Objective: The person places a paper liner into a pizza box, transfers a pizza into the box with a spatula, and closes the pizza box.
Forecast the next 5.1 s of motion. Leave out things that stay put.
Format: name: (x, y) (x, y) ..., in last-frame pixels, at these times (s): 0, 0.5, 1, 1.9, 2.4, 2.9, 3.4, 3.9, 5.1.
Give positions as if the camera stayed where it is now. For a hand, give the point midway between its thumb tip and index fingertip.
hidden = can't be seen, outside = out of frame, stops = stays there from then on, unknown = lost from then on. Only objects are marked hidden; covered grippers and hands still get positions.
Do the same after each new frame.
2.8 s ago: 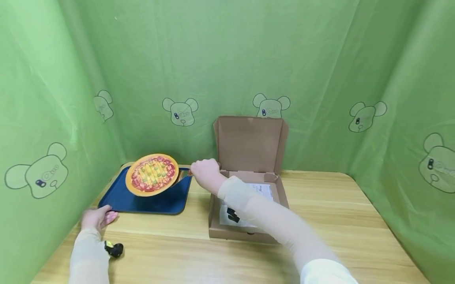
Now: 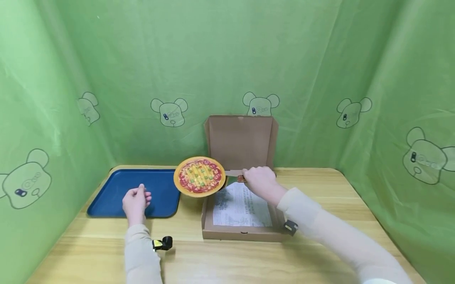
round pizza: (200, 177) (215, 177) (230, 178) (244, 181) (245, 185) (242, 189) (239, 195) stops
metal spatula with wooden handle: (228, 181) (242, 183) (259, 183) (274, 185) (275, 188) (272, 190) (268, 193) (268, 195) (265, 192)
left hand: (157, 185) (175, 182) (193, 183) (214, 196) stops
right hand: (258, 179) (271, 181) (289, 183) (303, 185) (303, 187) (299, 188) (297, 188) (296, 189) (292, 182)

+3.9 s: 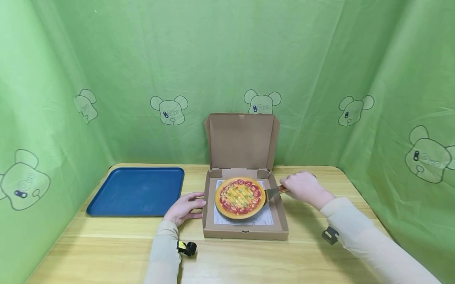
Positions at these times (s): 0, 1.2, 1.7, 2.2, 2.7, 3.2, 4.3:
metal spatula with wooden handle: (269, 193) (267, 190) (266, 188) (269, 189) (276, 192) (282, 193) (303, 193)
right hand: (297, 188) (294, 181) (293, 176) (302, 175) (309, 178) (317, 179) (338, 179)

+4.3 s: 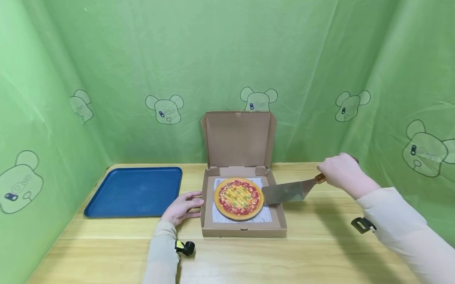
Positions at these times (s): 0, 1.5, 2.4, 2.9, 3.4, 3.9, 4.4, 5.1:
metal spatula with wooden handle: (300, 190) (303, 200) (300, 197) (295, 193) (287, 188) (280, 184) (272, 183) (265, 179)
left hand: (215, 196) (215, 195) (192, 181) (165, 182) (146, 190) (135, 199) (129, 206) (127, 211)
right hand: (335, 176) (345, 202) (342, 199) (337, 194) (329, 189) (320, 185) (313, 182) (305, 177)

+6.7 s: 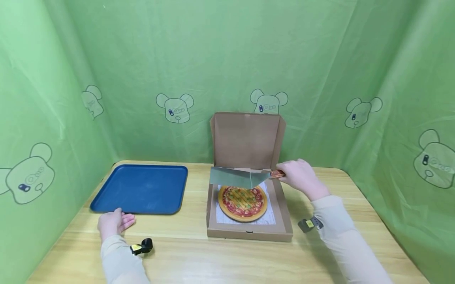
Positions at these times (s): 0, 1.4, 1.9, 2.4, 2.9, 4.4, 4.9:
metal spatula with wooden handle: (250, 180) (214, 177) (201, 179) (189, 181) (181, 183) (159, 188) (157, 189)
right hand: (289, 176) (251, 172) (240, 172) (226, 172) (215, 173) (188, 181) (188, 182)

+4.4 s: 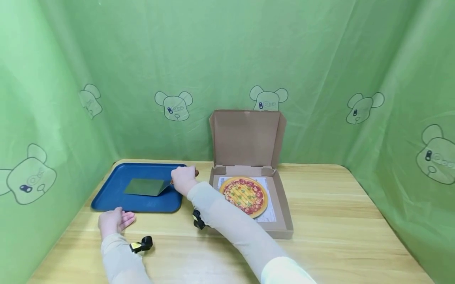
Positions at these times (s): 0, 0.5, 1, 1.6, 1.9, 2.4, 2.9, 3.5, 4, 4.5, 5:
left hand: (133, 208) (133, 208) (134, 208) (133, 208) (134, 209) (136, 207) (137, 204) (141, 190) (158, 175) (190, 166) (213, 155)
right hand: (188, 180) (188, 180) (191, 181) (198, 181) (206, 179) (223, 175) (245, 169) (269, 167) (286, 167) (294, 166) (298, 157)

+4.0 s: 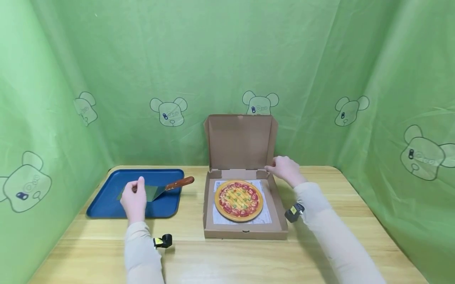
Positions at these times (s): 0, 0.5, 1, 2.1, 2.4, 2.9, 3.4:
left hand: (154, 179) (185, 170) (208, 159) (218, 128) (220, 128) (219, 124) unknown
right hand: (279, 169) (287, 167) (290, 159) (284, 130) stops

